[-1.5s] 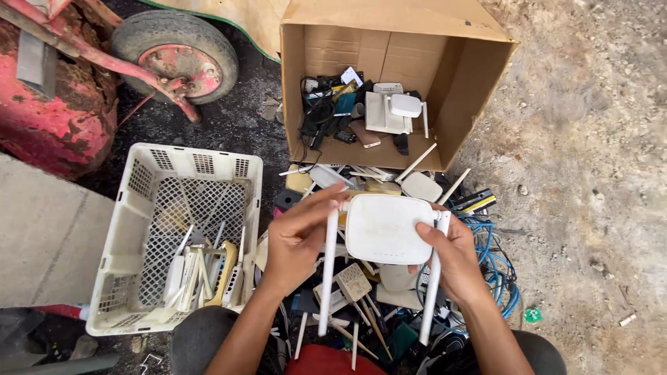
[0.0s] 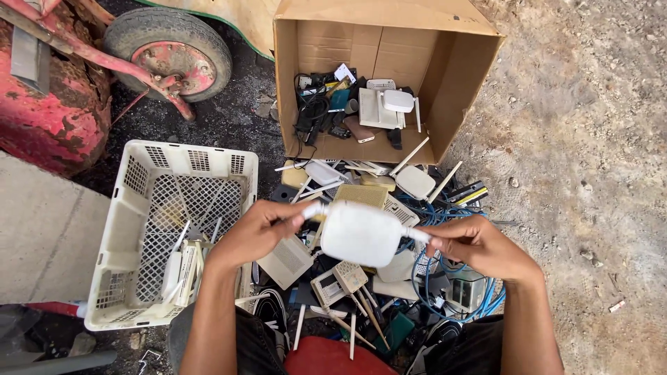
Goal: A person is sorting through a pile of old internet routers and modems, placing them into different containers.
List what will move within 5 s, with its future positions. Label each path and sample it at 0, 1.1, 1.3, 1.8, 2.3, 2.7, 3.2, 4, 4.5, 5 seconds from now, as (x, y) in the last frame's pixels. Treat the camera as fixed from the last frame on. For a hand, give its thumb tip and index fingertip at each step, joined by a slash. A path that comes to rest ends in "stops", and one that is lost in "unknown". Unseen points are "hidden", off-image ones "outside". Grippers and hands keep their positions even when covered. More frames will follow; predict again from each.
white two-antenna router with dark label: (361, 233) (372, 234) (382, 242) (383, 222) (354, 181) (353, 176) (341, 174) (138, 269) (155, 276) (160, 268)
left hand: (298, 219)/(319, 203) (380, 224)/(399, 229) (396, 244)/(409, 282) (379, 218)/(395, 235) (324, 183)/(323, 183) (320, 182)/(321, 180) (317, 184)/(306, 170) (256, 230)/(260, 222) (217, 264)/(207, 249) (239, 243)/(232, 238)
right hand: (434, 242)/(414, 233) (396, 221)/(390, 213) (399, 214)/(383, 201) (417, 207)/(405, 183) (396, 210)/(374, 215) (394, 213)/(377, 214) (383, 214)/(374, 211) (169, 234)/(175, 245) (174, 248)/(176, 254) (168, 220)/(170, 216)

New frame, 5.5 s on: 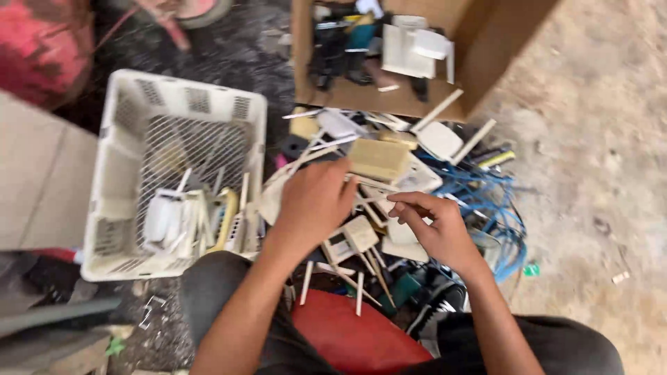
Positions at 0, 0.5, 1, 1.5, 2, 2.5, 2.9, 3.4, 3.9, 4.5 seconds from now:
white two-antenna router with vented underside: hidden hidden hidden (340, 245) (376, 251) (396, 215) (401, 192) (440, 150) (431, 170) (413, 184)
beige router with tan antennas: (350, 240) (350, 240) (350, 240) (356, 218) (365, 207) (361, 216) (360, 233) stops
left hand: (355, 183)/(346, 184) (361, 193)/(357, 195) (310, 194)/(307, 198) (317, 191)/(309, 197) (333, 205)/(332, 203) (344, 211)/(342, 211) (353, 216)/(348, 215) (392, 160)/(367, 125) (371, 180)/(371, 128) (361, 158)/(361, 121)
right hand: (402, 206)/(386, 199) (354, 243)/(346, 235) (361, 288)/(356, 288) (377, 219)/(376, 226) (403, 183)/(400, 198) (407, 162)/(403, 170) (451, 124)/(436, 133) (600, 125)/(577, 127) (520, 136)/(493, 143) (491, 128)/(463, 130)

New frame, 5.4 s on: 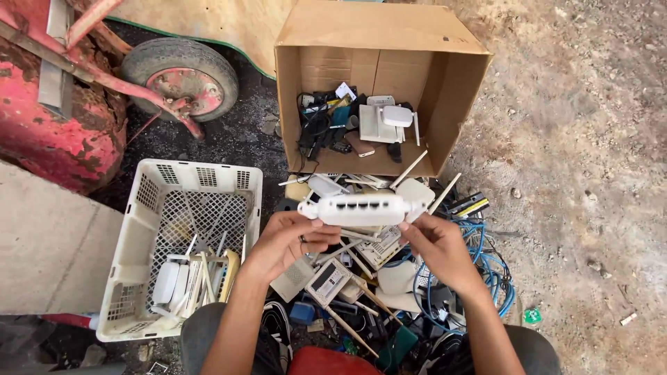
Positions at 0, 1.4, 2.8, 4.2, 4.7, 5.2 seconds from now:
white two-antenna router with vented underside: (362, 209) (370, 204) (372, 222) (342, 236) (334, 239) (342, 236)
left hand: (320, 226)/(332, 218) (343, 242)/(347, 222) (327, 227)/(326, 198) (333, 217)/(389, 237) (335, 223)/(389, 231) (304, 200)/(337, 213)
right hand: (403, 224)/(398, 236) (393, 228)/(390, 223) (422, 213)/(402, 198) (398, 240)/(390, 218) (389, 235)/(412, 241) (395, 233)/(392, 232)

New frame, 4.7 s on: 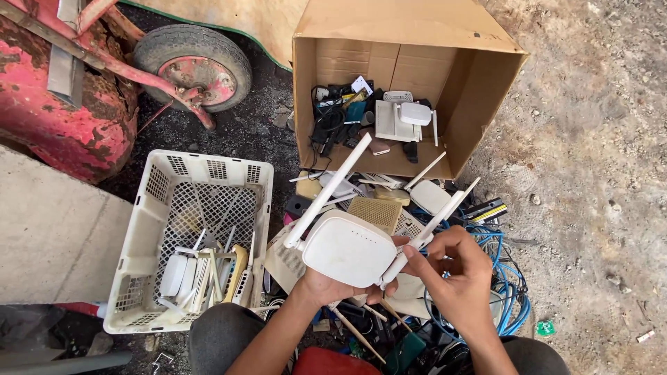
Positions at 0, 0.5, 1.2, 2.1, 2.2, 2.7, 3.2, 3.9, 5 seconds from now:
white two-antenna router with vented underside: (349, 249) (357, 245) (376, 223) (381, 225) (378, 229) (374, 242) (394, 231) (387, 224) (399, 231)
left hand: (350, 232)/(407, 242) (318, 206)/(352, 220) (336, 226)/(343, 215) (345, 234)/(341, 218) (339, 226)/(337, 208) (345, 217)/(348, 202) (343, 222)/(350, 213) (337, 212)/(342, 212) (371, 264)/(363, 227)
right hand: (409, 249)/(433, 257) (414, 246)/(410, 245) (421, 251)/(425, 233) (434, 235)/(431, 219) (429, 249)/(425, 234) (416, 261)/(418, 230) (444, 218)/(431, 208) (434, 211)/(423, 207) (431, 217)/(432, 203)

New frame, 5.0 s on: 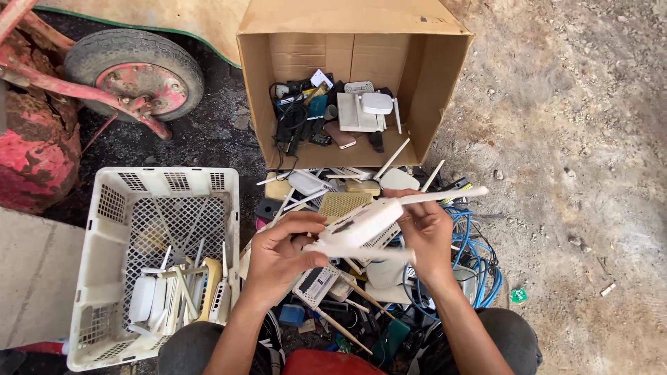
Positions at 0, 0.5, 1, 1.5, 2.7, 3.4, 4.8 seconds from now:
white two-antenna router with vented underside: (361, 225) (370, 223) (369, 224) (355, 218) (349, 217) (138, 270) (128, 306)
left hand: (335, 262)/(323, 226) (338, 266)/(321, 216) (342, 272)/(322, 235) (304, 232)/(295, 201) (303, 226)/(310, 212) (109, 309)/(97, 313) (127, 297)/(137, 281)
right hand: (392, 207)/(391, 192) (412, 205)/(422, 200) (392, 209)/(403, 197) (399, 212)/(407, 207) (393, 205)/(390, 185) (158, 240)/(149, 231) (153, 269)/(140, 272)

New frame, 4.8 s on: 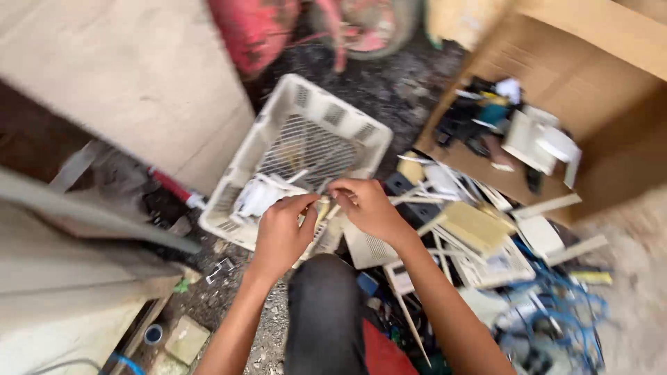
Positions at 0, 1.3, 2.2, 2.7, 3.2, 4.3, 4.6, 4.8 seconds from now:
small blue and white box: (367, 283) hidden (368, 282) (393, 269) (631, 334) (646, 310) (612, 292) (605, 287)
left hand: (312, 206)/(321, 197) (431, 264)/(451, 264) (375, 253)/(371, 247) (409, 257)/(400, 244) (600, 356)/(581, 292) (605, 294)/(608, 254) (562, 266)/(572, 247) (570, 281)/(557, 242)
right hand: (336, 194)/(323, 190) (464, 278)/(456, 266) (362, 289)/(360, 280) (392, 284)/(391, 258) (591, 347)/(630, 318) (628, 354)/(661, 292) (589, 328)/(642, 281) (601, 328)/(651, 273)

